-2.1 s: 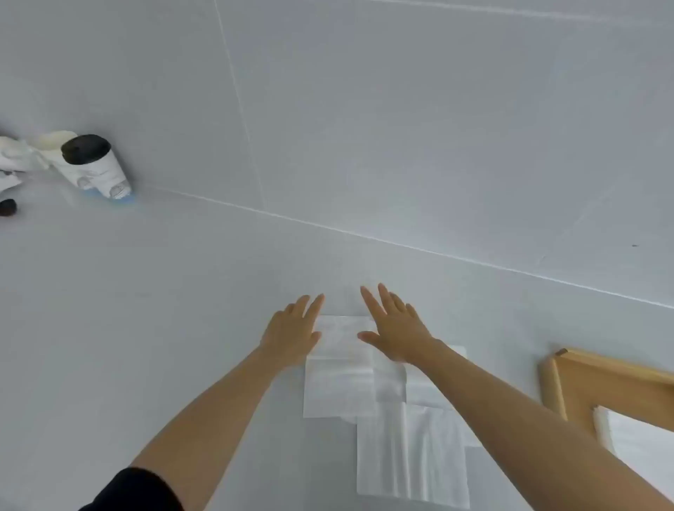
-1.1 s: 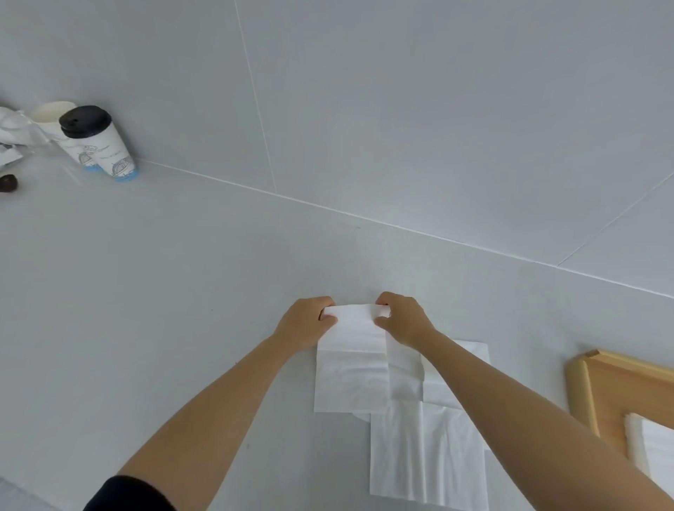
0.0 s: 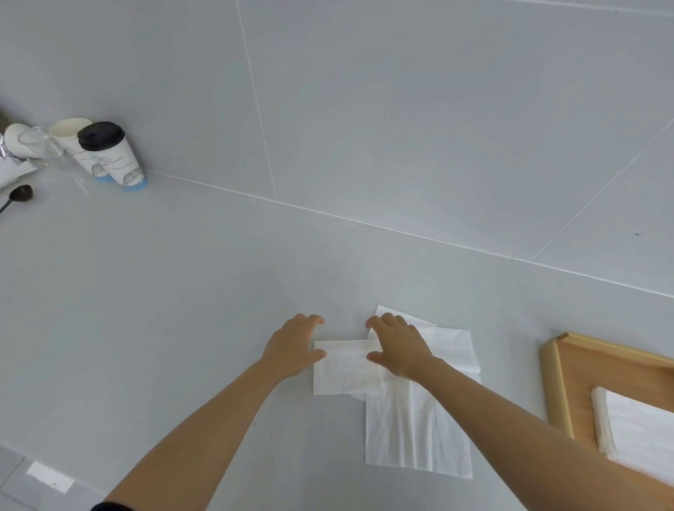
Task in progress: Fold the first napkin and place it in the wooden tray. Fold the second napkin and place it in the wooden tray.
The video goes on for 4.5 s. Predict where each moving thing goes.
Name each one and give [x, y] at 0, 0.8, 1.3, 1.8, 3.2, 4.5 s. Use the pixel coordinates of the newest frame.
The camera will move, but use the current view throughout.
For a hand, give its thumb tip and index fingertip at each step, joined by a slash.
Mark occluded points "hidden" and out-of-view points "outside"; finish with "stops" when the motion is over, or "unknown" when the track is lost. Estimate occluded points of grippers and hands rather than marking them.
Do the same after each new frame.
white paper napkin: [347, 368] [350, 374] [384, 333] [566, 375] [653, 444] [653, 444]
left hand: [326, 346]/[322, 315] [331, 362]/[326, 349] [355, 316]/[355, 300] [524, 353]/[537, 349] [588, 364]/[580, 313] [388, 420]/[379, 381]
right hand: [367, 349]/[366, 320] [367, 353]/[368, 341] [406, 323]/[412, 326] [572, 382]/[571, 356] [632, 361]/[661, 327] [405, 409]/[398, 367]

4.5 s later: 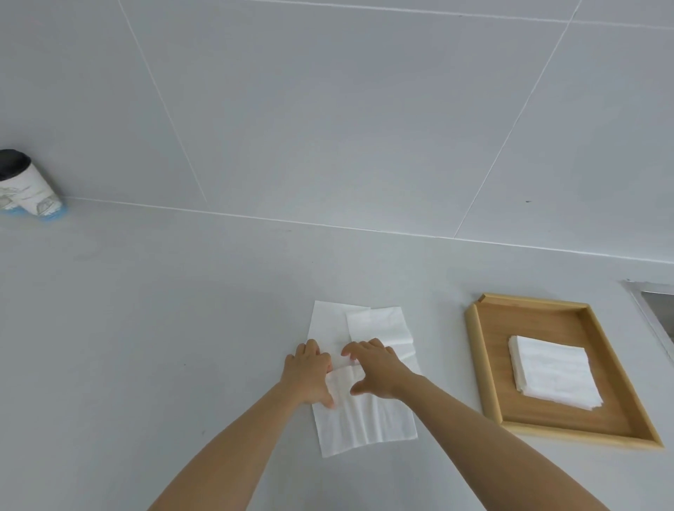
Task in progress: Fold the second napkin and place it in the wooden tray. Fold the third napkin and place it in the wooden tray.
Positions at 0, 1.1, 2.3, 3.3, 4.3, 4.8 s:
wrinkled white paper napkin: [364, 408] [379, 361] [382, 370] [547, 340] [558, 371] [558, 371]
left hand: [335, 402]/[326, 368] [357, 332]/[361, 333] [351, 346]/[353, 347] [509, 316]/[519, 313] [531, 341]/[524, 311] [418, 295]/[405, 254]
right hand: [348, 388]/[340, 351] [403, 342]/[405, 340] [396, 360]/[390, 335] [566, 332]/[572, 305] [574, 348]/[574, 331] [471, 297]/[496, 256]

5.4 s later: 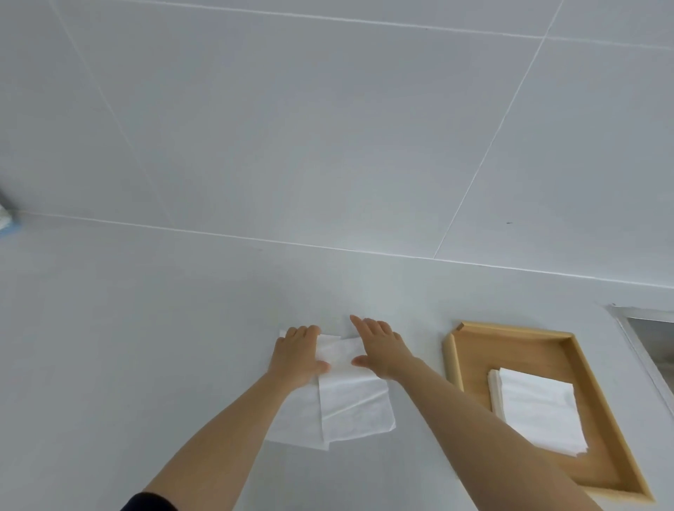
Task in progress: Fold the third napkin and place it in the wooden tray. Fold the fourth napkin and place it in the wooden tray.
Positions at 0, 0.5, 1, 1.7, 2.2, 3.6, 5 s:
white paper napkin: [353, 390] [354, 390] [359, 382] [362, 403] [363, 404] [548, 404] [541, 409]
left hand: [328, 363]/[317, 330] [324, 357]/[324, 352] [332, 345]/[332, 348] [344, 378]/[333, 353] [340, 391]/[332, 368] [522, 396]/[518, 380] [388, 337]/[386, 293]
right hand: [353, 358]/[352, 312] [358, 361]/[358, 340] [384, 350]/[382, 349] [370, 382]/[381, 347] [376, 396]/[374, 363] [576, 417]/[559, 383] [424, 322]/[450, 281]

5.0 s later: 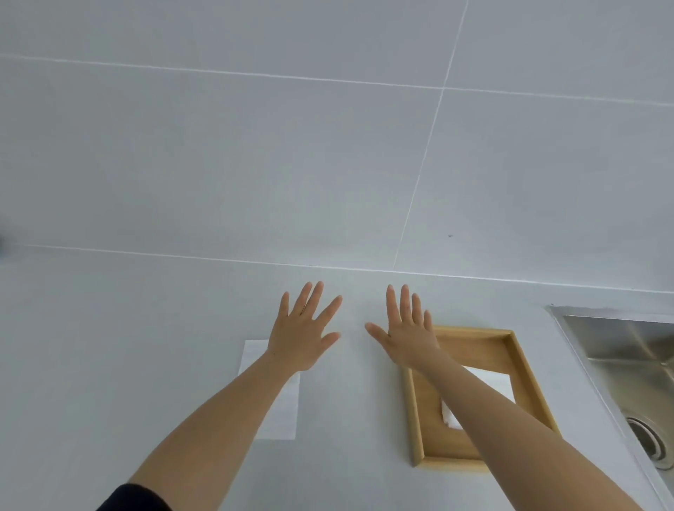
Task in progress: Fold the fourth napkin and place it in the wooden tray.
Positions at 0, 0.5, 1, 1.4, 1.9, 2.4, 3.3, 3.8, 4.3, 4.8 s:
white paper napkin: [274, 392] [274, 392] [274, 392] [262, 392] [252, 384] [247, 409] [250, 416] [269, 386] [392, 355] [476, 387]
left hand: [337, 338]/[335, 299] [253, 341]/[253, 306] [254, 359]/[254, 332] [247, 356]/[250, 351] [242, 345]/[240, 348] [230, 396]/[233, 391] [236, 408]/[235, 385] [251, 381]/[245, 372] [365, 341]/[365, 338] [453, 379]/[448, 360]
right hand: [367, 323]/[390, 287] [278, 345]/[295, 309] [276, 360]/[287, 333] [285, 357]/[289, 344] [291, 343]/[284, 346] [274, 397]/[272, 399] [267, 406]/[278, 382] [294, 384]/[304, 380] [410, 347]/[420, 320] [493, 390]/[487, 369]

